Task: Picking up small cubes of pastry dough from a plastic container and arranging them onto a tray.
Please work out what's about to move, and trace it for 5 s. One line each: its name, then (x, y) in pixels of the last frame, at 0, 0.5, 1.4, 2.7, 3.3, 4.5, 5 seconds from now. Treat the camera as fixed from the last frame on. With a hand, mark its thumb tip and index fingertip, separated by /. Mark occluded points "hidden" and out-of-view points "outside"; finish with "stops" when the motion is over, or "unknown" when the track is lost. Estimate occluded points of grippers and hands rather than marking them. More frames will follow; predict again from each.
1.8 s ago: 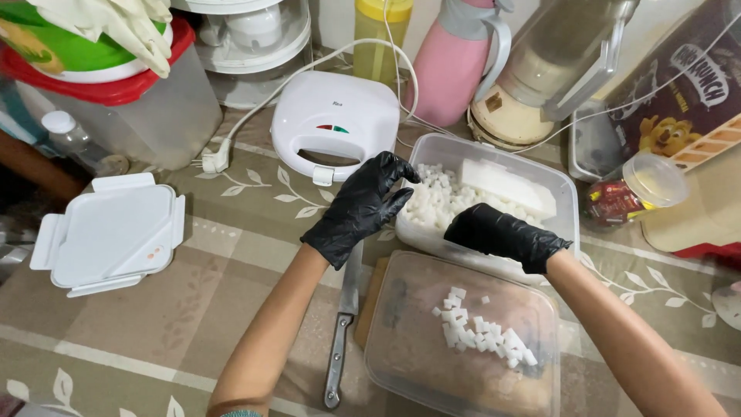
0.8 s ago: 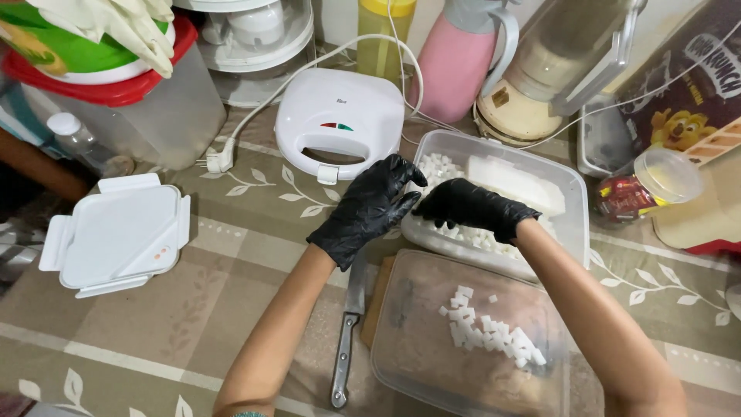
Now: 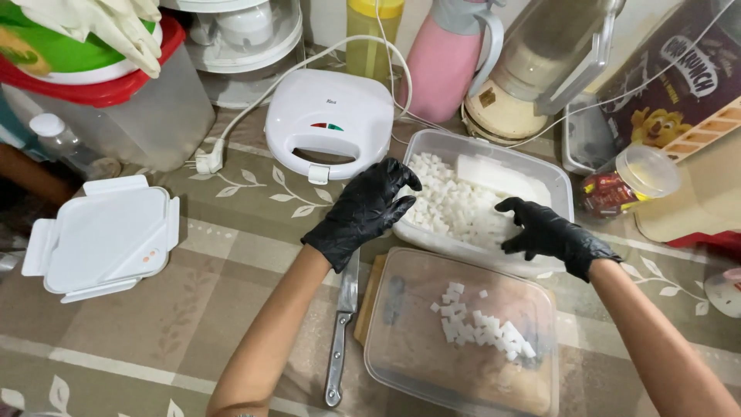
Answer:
left hand: (416, 198)/(415, 187) (418, 197)/(416, 183) (415, 200)/(415, 180) (431, 214)/(430, 207) (449, 322)/(446, 295) (445, 249)/(456, 241) (464, 247)/(464, 236)
right hand: (504, 252)/(502, 211) (428, 193)/(431, 163) (440, 177)/(434, 165) (485, 208)/(484, 199) (517, 241)/(519, 228) (468, 301)/(475, 280) (526, 239)/(524, 224)

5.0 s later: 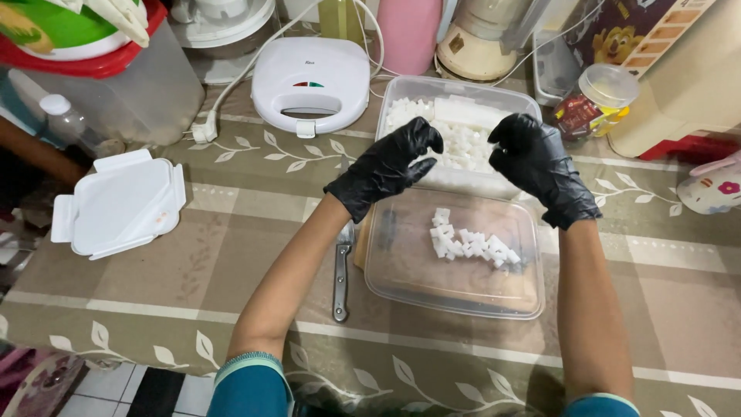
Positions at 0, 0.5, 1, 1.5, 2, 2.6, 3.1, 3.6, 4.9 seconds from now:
small pile of white cubes: (470, 244) (472, 245) (464, 245) (445, 227) stops
left hand: (438, 160)/(437, 150) (445, 259)/(457, 197) (446, 269)/(448, 212) (440, 247)/(437, 196) (407, 229)/(419, 207) (413, 218)/(416, 211) (433, 168)/(434, 153) (437, 190)/(435, 176) (422, 235)/(427, 222)
right hand: (496, 150)/(492, 136) (509, 232)/(509, 203) (474, 250)/(483, 220) (450, 234)/(455, 205) (480, 230)/(482, 217) (470, 226)/(464, 208) (470, 228)/(465, 217) (469, 227)/(466, 213) (453, 232)/(444, 220)

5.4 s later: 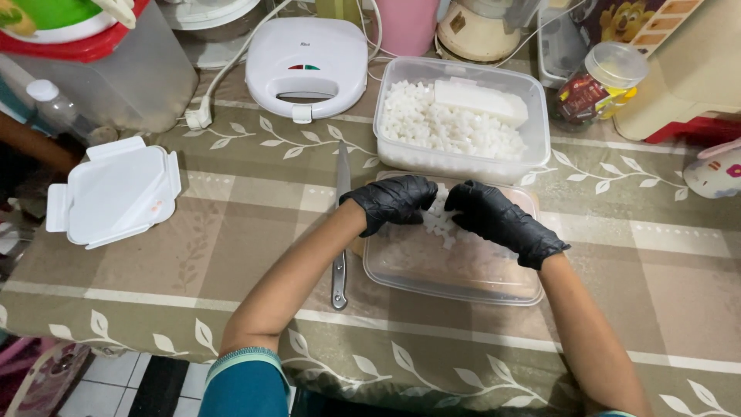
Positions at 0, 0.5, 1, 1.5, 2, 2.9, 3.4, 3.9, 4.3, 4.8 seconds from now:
left hand: (425, 222)/(427, 207) (426, 225)/(426, 207) (422, 212)/(420, 198) (434, 165)/(431, 156) (435, 155)/(437, 133) (417, 201)/(430, 179) (422, 138)/(425, 113) (410, 203)/(415, 177) (405, 207)/(403, 180) (405, 212)/(402, 187)
right hand: (450, 208)/(447, 195) (482, 165)/(479, 149) (491, 168)/(490, 152) (471, 211)/(461, 197) (464, 216)/(448, 201) (456, 217)/(452, 205) (448, 208)/(445, 194) (473, 188)/(464, 173) (464, 133)/(452, 120) (501, 136)/(492, 122)

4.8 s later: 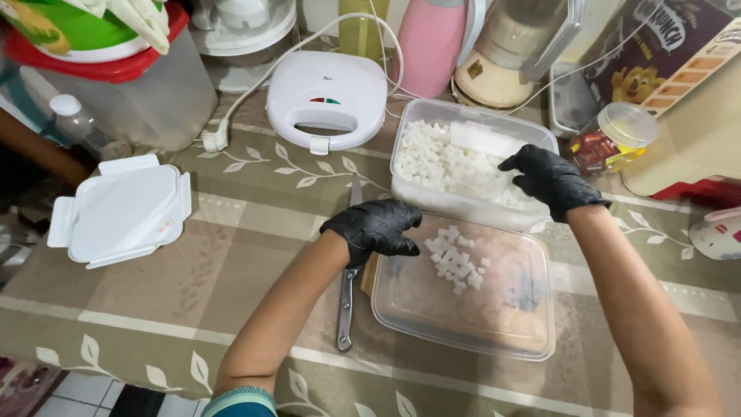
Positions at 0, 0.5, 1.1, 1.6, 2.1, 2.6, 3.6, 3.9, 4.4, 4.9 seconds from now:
left hand: (417, 252)/(414, 226) (416, 247)/(412, 222) (414, 246)/(412, 224) (414, 246)/(414, 219) (411, 247)/(414, 215) (410, 243)/(411, 213) (429, 241)/(439, 211) (440, 239)/(448, 221) (443, 234)/(449, 220) (439, 233)/(443, 220)
right hand: (514, 183)/(506, 168) (468, 187)/(462, 174) (471, 194)/(470, 190) (438, 187)/(431, 182) (420, 152)/(414, 145) (430, 163)/(427, 158) (475, 173)/(474, 159) (492, 174)/(495, 158) (466, 248)/(465, 233) (461, 249)/(463, 236)

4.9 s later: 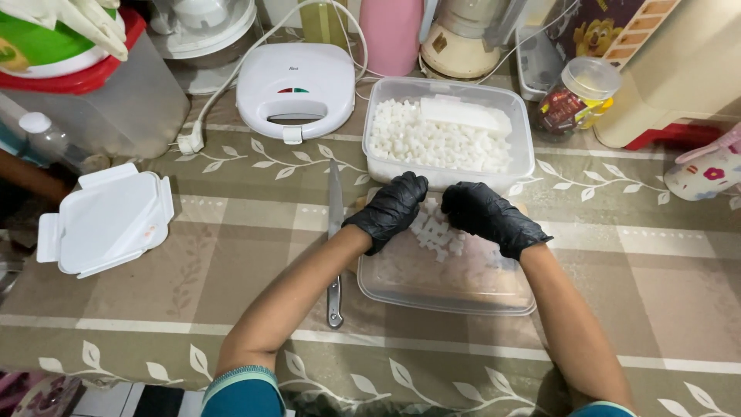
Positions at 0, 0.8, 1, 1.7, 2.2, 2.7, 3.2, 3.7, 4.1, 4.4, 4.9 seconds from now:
left hand: (421, 206)/(424, 193) (415, 153)/(418, 125) (424, 179)/(428, 150) (409, 227)/(414, 212) (408, 222)/(411, 213) (407, 224)/(415, 217) (402, 219)/(413, 215) (421, 192)/(428, 184) (419, 168)/(423, 149) (419, 214)/(430, 198) (409, 221)/(418, 212)
right hand: (442, 217)/(443, 204) (473, 165)/(471, 155) (482, 159)/(475, 140) (460, 225)/(451, 218) (455, 235)/(448, 220) (456, 233)/(447, 222) (485, 171)/(475, 154) (462, 228)/(455, 221) (454, 230)/(447, 218) (447, 219)/(441, 205) (439, 219)/(439, 216)

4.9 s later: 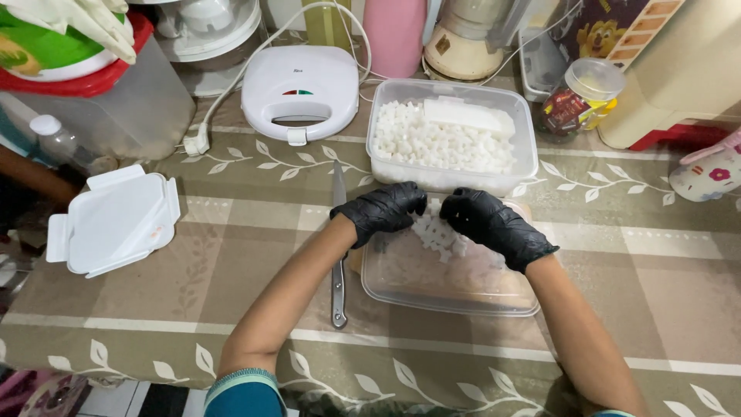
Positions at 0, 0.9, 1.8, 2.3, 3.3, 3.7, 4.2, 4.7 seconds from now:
left hand: (413, 222)/(422, 213) (420, 216)/(426, 207) (432, 215)/(437, 193) (441, 214)/(448, 187) (420, 166)/(428, 150) (416, 226)/(426, 214) (413, 225)/(425, 216) (405, 164)/(429, 154)
right hand: (443, 220)/(443, 216) (496, 164)/(487, 145) (444, 220)/(442, 211) (454, 217)/(448, 212) (448, 224)/(448, 210) (455, 225)/(449, 218) (463, 207)/(452, 198) (471, 188)/(457, 177)

